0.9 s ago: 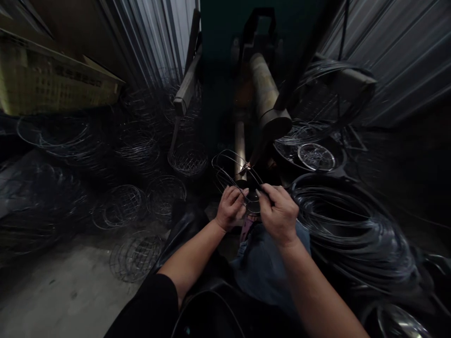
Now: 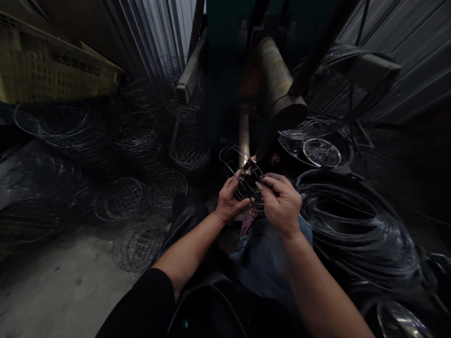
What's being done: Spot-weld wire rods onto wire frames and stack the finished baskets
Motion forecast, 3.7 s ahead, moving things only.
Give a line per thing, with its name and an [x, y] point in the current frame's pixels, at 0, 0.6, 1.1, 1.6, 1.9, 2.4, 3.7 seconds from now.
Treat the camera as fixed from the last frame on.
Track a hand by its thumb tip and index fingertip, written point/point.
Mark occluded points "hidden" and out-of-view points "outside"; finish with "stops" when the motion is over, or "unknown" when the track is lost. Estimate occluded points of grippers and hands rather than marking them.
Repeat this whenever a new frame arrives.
left hand: [255, 201]/[242, 171] [256, 198]/[247, 168] [253, 199]/[243, 167] [257, 201]/[244, 169] [254, 196]/[241, 170] [246, 180]/[235, 162] [243, 180]/[237, 174]
right hand: [263, 183]/[258, 183] [262, 172]/[259, 174] [264, 173]/[259, 175] [266, 206]/[273, 194] [264, 201]/[265, 198] [258, 175]/[254, 176] [266, 189]/[259, 190]

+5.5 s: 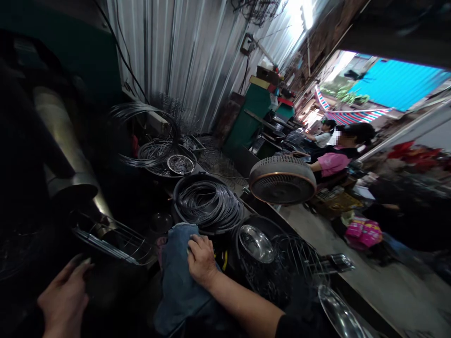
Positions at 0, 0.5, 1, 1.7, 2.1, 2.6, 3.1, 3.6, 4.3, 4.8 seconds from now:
round wire basket: [113, 240] [113, 243] [112, 243] [113, 243] [104, 237] [94, 228] [96, 236] [87, 242] [103, 241] [110, 240]
left hand: [92, 260]/[79, 255] [119, 260]/[104, 246] [120, 258]/[113, 244] [123, 259]/[113, 246] [122, 246]/[99, 234] [118, 243]/[95, 238] [121, 249]/[94, 240] [118, 249]/[88, 237] [114, 260]/[88, 249] [117, 259]/[100, 248]
right hand: [191, 252]/[187, 247] [193, 252]/[188, 247] [193, 247]/[189, 240] [150, 243]/[145, 237] [142, 232]/[139, 223] [178, 244]/[180, 240] [171, 247]/[175, 242] [173, 241]/[172, 234] [134, 253]/[133, 251] [146, 251]/[145, 250]

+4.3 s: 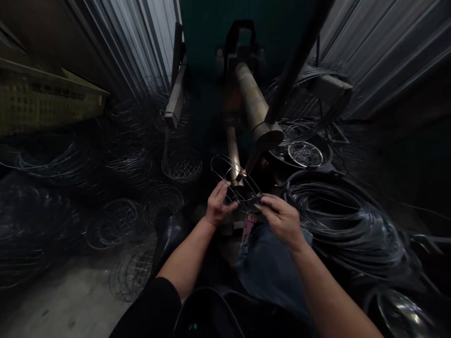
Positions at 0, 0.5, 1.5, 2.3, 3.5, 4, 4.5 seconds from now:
left hand: [238, 200]/[230, 183] [239, 202]/[236, 187] [240, 203]/[238, 187] [243, 206]/[232, 184] [242, 200]/[230, 178] [238, 192]/[228, 177] [236, 188]/[229, 177]
right hand: [259, 205]/[258, 203] [265, 210]/[263, 209] [265, 213]/[264, 211] [261, 202]/[257, 202] [269, 216]/[269, 213] [254, 201]/[252, 197] [251, 189]/[249, 188]

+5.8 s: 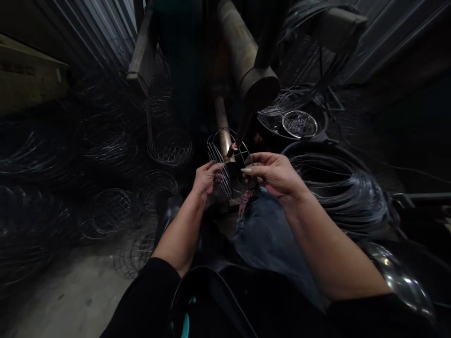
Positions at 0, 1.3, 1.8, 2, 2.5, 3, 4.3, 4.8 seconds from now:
round wire basket: [230, 164] [216, 168] [219, 165] [219, 164] [221, 165] [226, 163] [228, 165] [224, 162]
right hand: [241, 170]/[246, 163] [235, 176]/[242, 176] [229, 179]/[240, 180] [236, 171]/[246, 174] [233, 180]/[246, 175] [239, 178]/[245, 172] [244, 176]/[249, 163] [242, 167]/[245, 162]

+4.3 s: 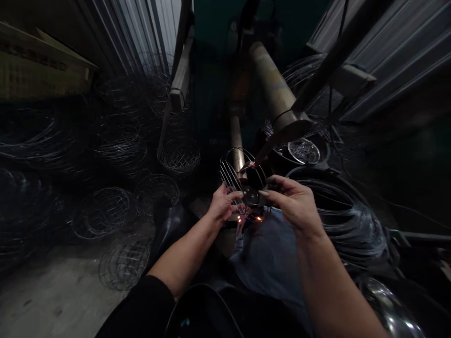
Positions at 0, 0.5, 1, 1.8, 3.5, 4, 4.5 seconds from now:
round wire basket: [243, 180] [239, 177] [241, 181] [246, 228] outside outside outside
left hand: [245, 194]/[237, 186] [238, 180]/[236, 182] [240, 180]/[242, 185] [256, 238]/[235, 229] outside [350, 258]/[334, 228] [232, 221]/[230, 215]
right hand: [261, 194]/[266, 182] [259, 184]/[262, 180] [262, 180]/[264, 176] [255, 290]/[243, 275] outside outside outside

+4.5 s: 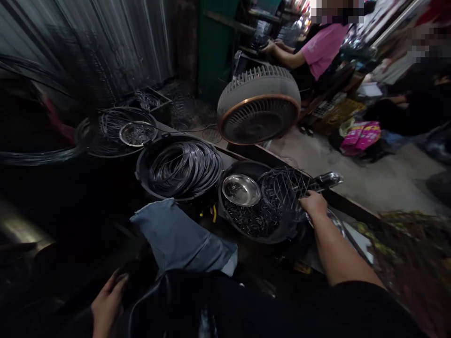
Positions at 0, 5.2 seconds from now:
left hand: [124, 274]/[121, 268] outside

